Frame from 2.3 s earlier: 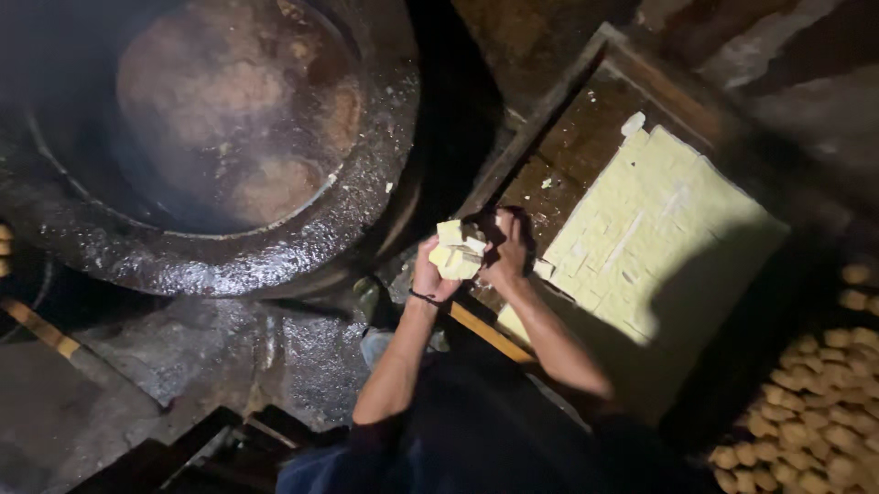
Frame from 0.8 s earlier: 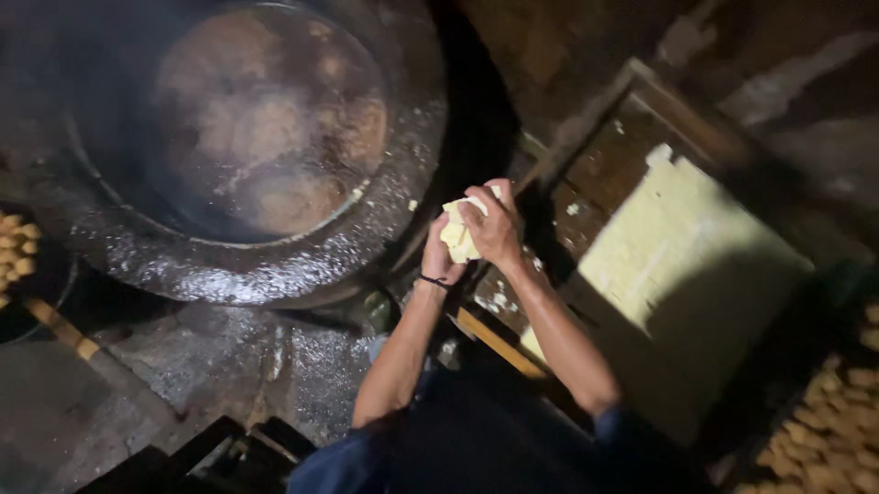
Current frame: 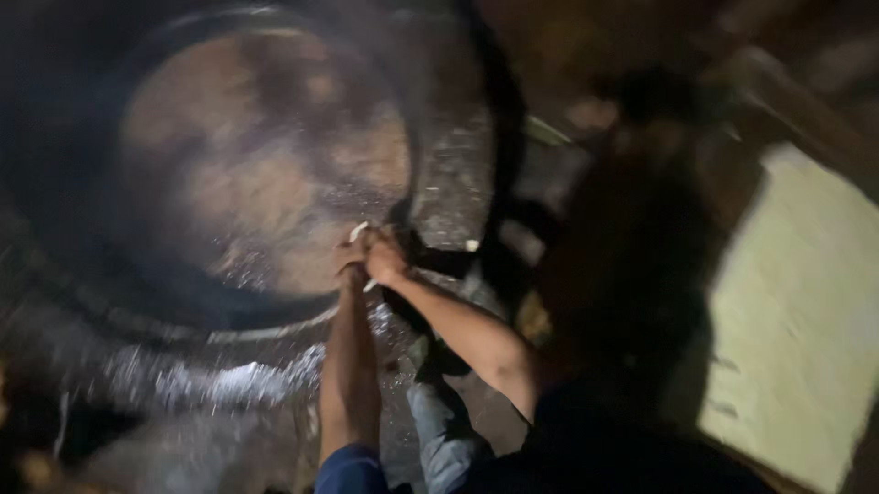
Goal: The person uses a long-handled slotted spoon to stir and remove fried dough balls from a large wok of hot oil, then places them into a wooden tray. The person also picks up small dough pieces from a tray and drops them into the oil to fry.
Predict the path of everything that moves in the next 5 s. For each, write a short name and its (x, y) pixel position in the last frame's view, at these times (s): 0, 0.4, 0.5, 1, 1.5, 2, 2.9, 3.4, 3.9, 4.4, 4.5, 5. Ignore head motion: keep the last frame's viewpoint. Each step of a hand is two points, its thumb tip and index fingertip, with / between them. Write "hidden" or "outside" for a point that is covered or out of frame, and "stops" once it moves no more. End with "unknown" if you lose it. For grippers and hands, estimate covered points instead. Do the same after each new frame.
handful of pale dough pieces: hidden hidden hidden (762, 152) (776, 150) (719, 222) (755, 230) (725, 245) (724, 233) (711, 279) (713, 280) (701, 263)
left hand: (368, 225)/(359, 245) (481, 190)/(478, 183) (567, 214)/(570, 202) (716, 263)/(722, 249) (723, 196)/(726, 191) (701, 195)/(726, 196) (746, 220)/(760, 193) (713, 226)/(733, 216) (701, 217)/(731, 211) (692, 256)/(716, 246) stops
right hand: (372, 260)/(377, 257) (528, 165)/(532, 150) (654, 141)/(665, 127) (755, 148)/(755, 138) (757, 157)/(768, 147) (781, 197)/(764, 176) (764, 194)/(765, 175) (707, 215)/(717, 182) (711, 240)/(734, 207) (724, 226)/(738, 211) (711, 237)/(725, 215) (683, 267)/(704, 226)

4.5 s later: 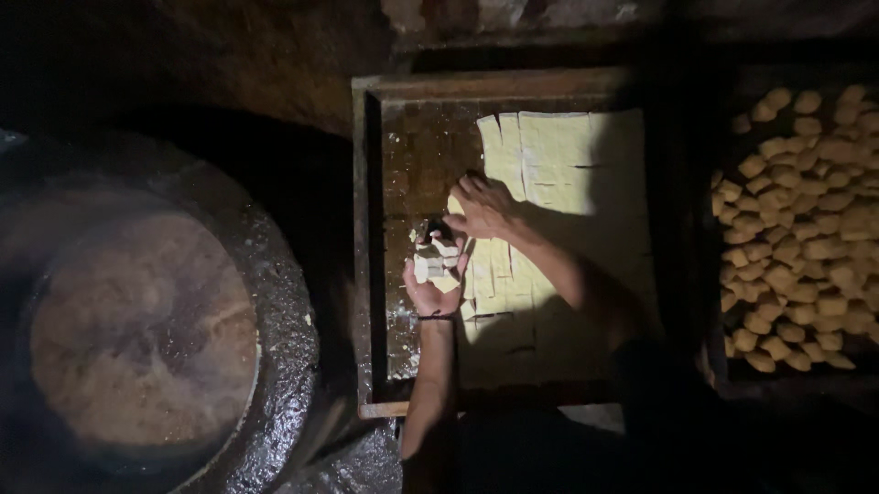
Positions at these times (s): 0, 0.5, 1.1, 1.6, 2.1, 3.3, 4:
handful of pale dough pieces: (437, 265) (436, 251) (441, 290) (430, 289) (420, 280) (229, 360) hidden
left hand: (407, 258)/(423, 237) (416, 251)/(434, 232) (413, 291)/(423, 261) (403, 293)/(414, 263) (411, 279)/(413, 257) (233, 358)/(231, 356) (368, 307)/(359, 292)
right hand: (450, 219)/(458, 192) (427, 261)/(427, 219) (462, 245)/(452, 221) (457, 274)/(453, 254) (406, 274)/(412, 243) (226, 371)/(221, 363) (368, 255)/(364, 239)

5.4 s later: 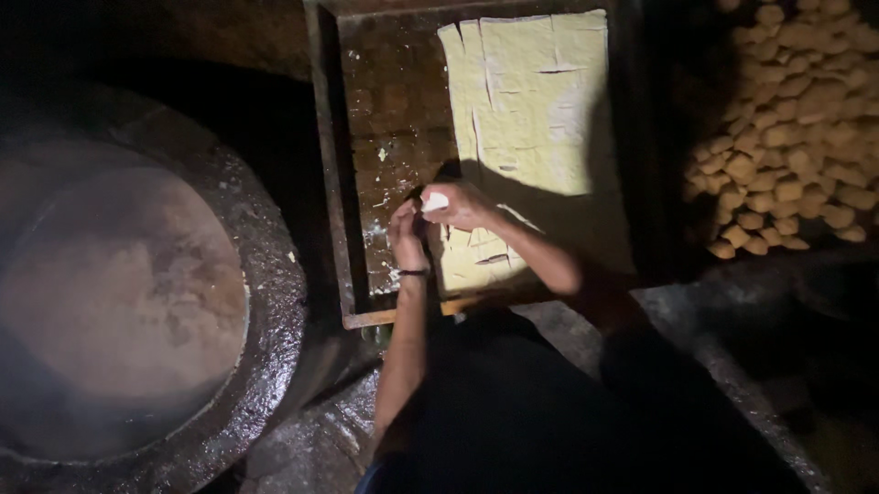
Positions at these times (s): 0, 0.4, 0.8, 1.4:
handful of pale dough pieces: (435, 202) (395, 248) (380, 259) (390, 235)
left hand: (408, 209)/(416, 203) (366, 236)/(384, 223) (353, 246)/(368, 231) (380, 228)/(401, 211)
right hand: (426, 222)/(421, 202) (431, 242)/(432, 215) (422, 267)/(419, 239) (372, 243)/(368, 221)

